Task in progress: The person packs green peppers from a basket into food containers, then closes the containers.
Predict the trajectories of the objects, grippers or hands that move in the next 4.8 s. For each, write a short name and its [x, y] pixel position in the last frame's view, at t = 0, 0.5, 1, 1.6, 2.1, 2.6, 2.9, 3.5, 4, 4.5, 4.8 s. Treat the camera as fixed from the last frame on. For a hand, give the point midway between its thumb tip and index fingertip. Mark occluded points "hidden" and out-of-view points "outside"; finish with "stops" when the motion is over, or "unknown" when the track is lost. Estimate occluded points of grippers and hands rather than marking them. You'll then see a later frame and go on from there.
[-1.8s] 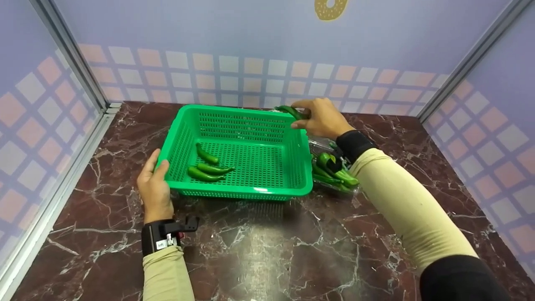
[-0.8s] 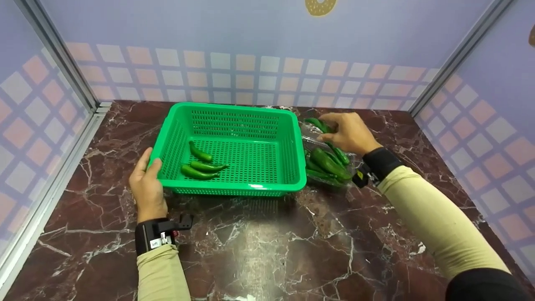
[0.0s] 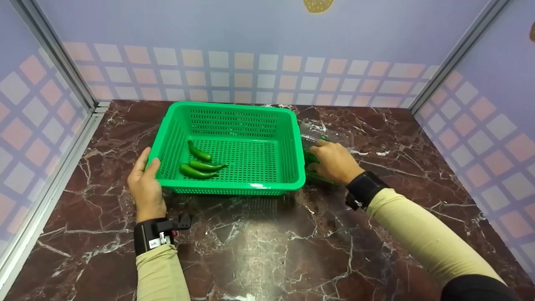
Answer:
right hand: [306, 160] [312, 164] [307, 165] [312, 165] [313, 167] [309, 164] [311, 163] [321, 164] [319, 156] [283, 134] [233, 140]

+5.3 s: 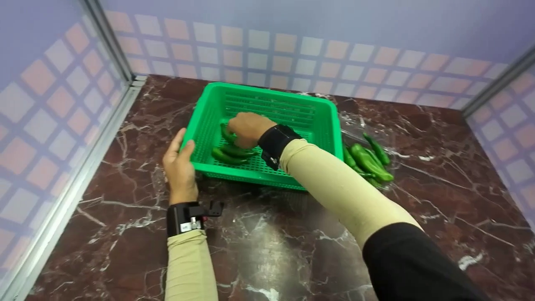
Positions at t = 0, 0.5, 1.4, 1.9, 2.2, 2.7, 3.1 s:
curved green pepper: [227, 135] [236, 133] [244, 134] [243, 133] [243, 133] [252, 119] [252, 109]
right hand: [237, 138] [246, 133] [252, 132] [252, 131] [252, 133] [262, 116] [266, 105]

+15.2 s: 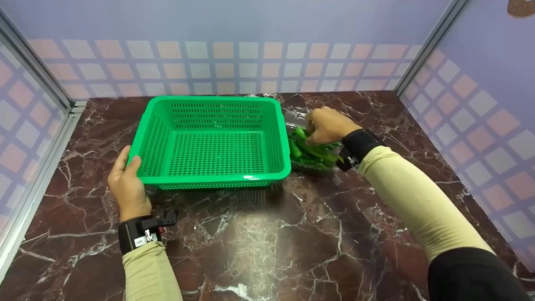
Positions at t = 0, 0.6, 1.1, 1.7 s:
right hand: [307, 137] [290, 130] [292, 136] [311, 117]

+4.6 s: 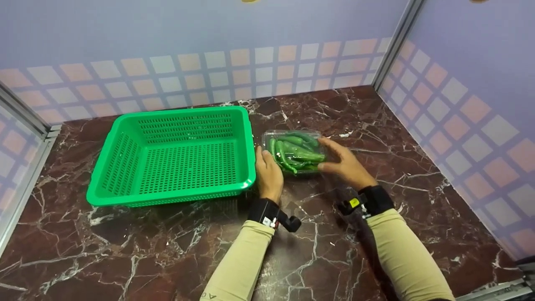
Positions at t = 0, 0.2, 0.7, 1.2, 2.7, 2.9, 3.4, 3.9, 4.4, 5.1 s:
left hand: [259, 145] [259, 146] [257, 150] [258, 153] [272, 165] [278, 165] [283, 166] stops
right hand: [315, 149] [302, 152] [299, 155] [305, 153] [324, 157] stops

